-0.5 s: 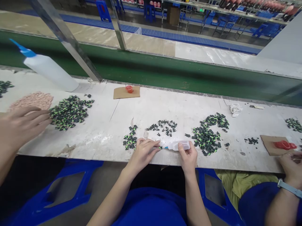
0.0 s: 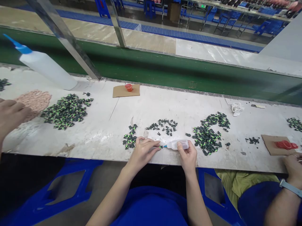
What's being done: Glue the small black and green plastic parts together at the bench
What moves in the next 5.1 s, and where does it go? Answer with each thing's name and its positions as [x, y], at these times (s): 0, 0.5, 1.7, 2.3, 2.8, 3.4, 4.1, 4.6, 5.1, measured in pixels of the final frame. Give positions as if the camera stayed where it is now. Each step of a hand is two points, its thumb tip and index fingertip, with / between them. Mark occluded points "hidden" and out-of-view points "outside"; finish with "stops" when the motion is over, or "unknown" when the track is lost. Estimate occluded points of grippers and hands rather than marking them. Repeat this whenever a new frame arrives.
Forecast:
small clear glue bottle with blue tip: [178, 145] [178, 145] [185, 141] [180, 140] stops
small black and green plastic part: [161, 147] [161, 147] [160, 147] [161, 148] [161, 148] [165, 151] [168, 159] [167, 159] [182, 153]
tiny black plastic piece: hidden hidden hidden [168, 148] [171, 148] [167, 151] [169, 159] [168, 158] [183, 153]
left hand: [160, 146]/[161, 143] [160, 146]/[161, 144] [157, 140]/[158, 139] [165, 144]/[169, 147] [159, 148]/[161, 146] [161, 149]/[166, 151] [164, 156]/[169, 159] [165, 160]/[169, 158] [160, 151]/[162, 144]
right hand: [178, 142]/[179, 146] [178, 142]/[180, 146] [181, 144]/[191, 144] [173, 155]/[175, 149] [172, 151]/[169, 147] [167, 154]/[165, 151] [166, 159]/[171, 152] [167, 162]/[170, 152] [182, 156]/[183, 152]

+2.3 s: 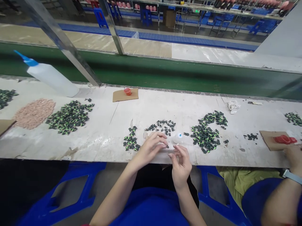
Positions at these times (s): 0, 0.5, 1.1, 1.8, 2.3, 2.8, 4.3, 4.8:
small clear glue bottle with blue tip: [178, 138] [178, 138] [178, 138] [178, 138] [178, 138] [178, 138] [181, 147] [178, 147]
small black and green plastic part: [160, 148] [161, 148] [164, 151] [167, 158] [167, 157] [181, 152] hidden hidden
tiny black plastic piece: [168, 147] [171, 147] [166, 150] [168, 157] [168, 157] [182, 152] hidden hidden
left hand: [164, 143]/[168, 146] [159, 148]/[161, 146] [161, 149]/[165, 151] [163, 155]/[168, 158] [164, 158]/[168, 157] [159, 150]/[161, 143] [160, 149]/[161, 146] [161, 149]/[160, 148]
right hand: [172, 153]/[173, 148] [172, 150]/[169, 147] [167, 153]/[164, 150] [165, 158]/[170, 151] [167, 160]/[169, 151] [181, 154]/[182, 151] [180, 145]/[181, 149] [177, 145]/[179, 151]

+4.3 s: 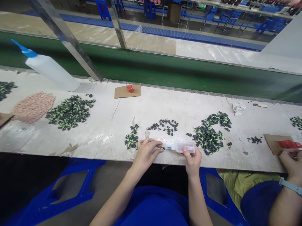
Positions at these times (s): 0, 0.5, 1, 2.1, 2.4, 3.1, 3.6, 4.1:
small clear glue bottle with blue tip: [184, 148] [180, 148] [182, 148] [181, 148] [191, 145] [183, 139] stops
left hand: [162, 149]/[163, 146] [163, 149]/[162, 148] [162, 149]/[162, 148] [162, 149]/[161, 148] [162, 150]/[162, 147] [147, 129]/[150, 130] [167, 145]/[169, 147] [160, 149]/[163, 148]
right hand: [183, 146]/[183, 150] [179, 146]/[181, 151] [181, 145]/[182, 152] [180, 146]/[182, 152] [189, 144]/[190, 146] [180, 151]/[193, 147] [167, 150]/[168, 145] [172, 150]/[174, 147]

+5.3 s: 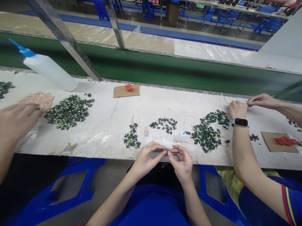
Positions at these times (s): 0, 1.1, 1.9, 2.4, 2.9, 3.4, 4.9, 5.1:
small clear glue bottle with blue tip: [181, 136] [181, 136] [185, 139] [189, 144] [179, 143] stops
small black and green plastic part: [167, 151] [182, 152] hidden hidden hidden hidden hidden hidden
tiny black plastic piece: [168, 150] [183, 152] hidden hidden hidden hidden hidden hidden
small black and green plastic part: hidden hidden [157, 145] [156, 138] [161, 142] stops
left hand: [165, 152]/[168, 150] [165, 151]/[166, 142] [155, 145]/[158, 146] [156, 140]/[158, 137] [160, 143]/[161, 138] [160, 142]/[160, 138] [161, 143]/[160, 141] [161, 142]/[160, 141]
right hand: [168, 152]/[171, 147] [183, 153]/[185, 150] [179, 143]/[184, 138] [188, 142]/[185, 142] [178, 141]/[177, 144] stops

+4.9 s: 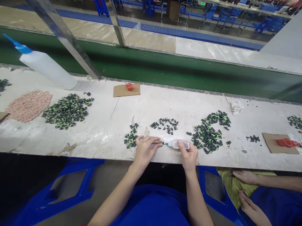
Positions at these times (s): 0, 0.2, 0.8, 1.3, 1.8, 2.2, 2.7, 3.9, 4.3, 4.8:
small clear glue bottle with blue tip: [179, 144] [180, 144] [185, 139] [183, 141] stops
small black and green plastic part: [163, 143] [163, 143] [162, 145] [162, 145] [162, 145] [163, 145] [163, 145] [169, 154] [173, 158] [170, 156]
tiny black plastic piece: hidden hidden hidden hidden [170, 147] [170, 150] [171, 148] [171, 154] [174, 158] [171, 156]
left hand: [161, 143]/[161, 141] [162, 143]/[161, 142] [159, 133]/[163, 132] [152, 134]/[161, 131] [166, 145]/[168, 146] [165, 151]/[167, 147] [160, 144]/[163, 144] [168, 155]/[170, 154] [172, 160]/[176, 159] [166, 154]/[174, 156]
right hand: [179, 141]/[177, 144] [179, 140]/[178, 146] [180, 141]/[190, 141] [180, 150]/[196, 150] [164, 156]/[170, 146] [172, 152]/[170, 150] [171, 150]/[170, 148] [172, 157]/[173, 158] [175, 158]/[187, 168] [171, 157]/[184, 159]

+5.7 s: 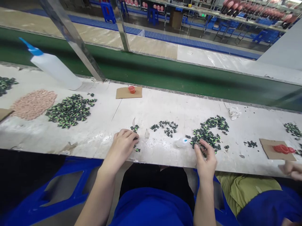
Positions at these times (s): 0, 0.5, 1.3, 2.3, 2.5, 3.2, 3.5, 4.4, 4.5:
small clear glue bottle with blue tip: [182, 143] [187, 147] [184, 150] [180, 148] [180, 148] [180, 148] [181, 148] [184, 143] [184, 144]
left hand: [137, 137]/[139, 140] [141, 135]/[144, 139] [163, 150]/[164, 145] [162, 149]/[163, 144] [163, 149]/[163, 145] [162, 149]/[163, 145] [163, 149]/[163, 145] [162, 132]/[164, 134] [162, 133]/[164, 136]
right hand: [196, 145]/[199, 141] [180, 149]/[188, 148] [184, 148]/[185, 151] [180, 146]/[182, 151] [180, 146]/[182, 151] [180, 146]/[182, 151] [181, 146]/[183, 150] [179, 148]/[197, 141] [181, 153]/[193, 151]

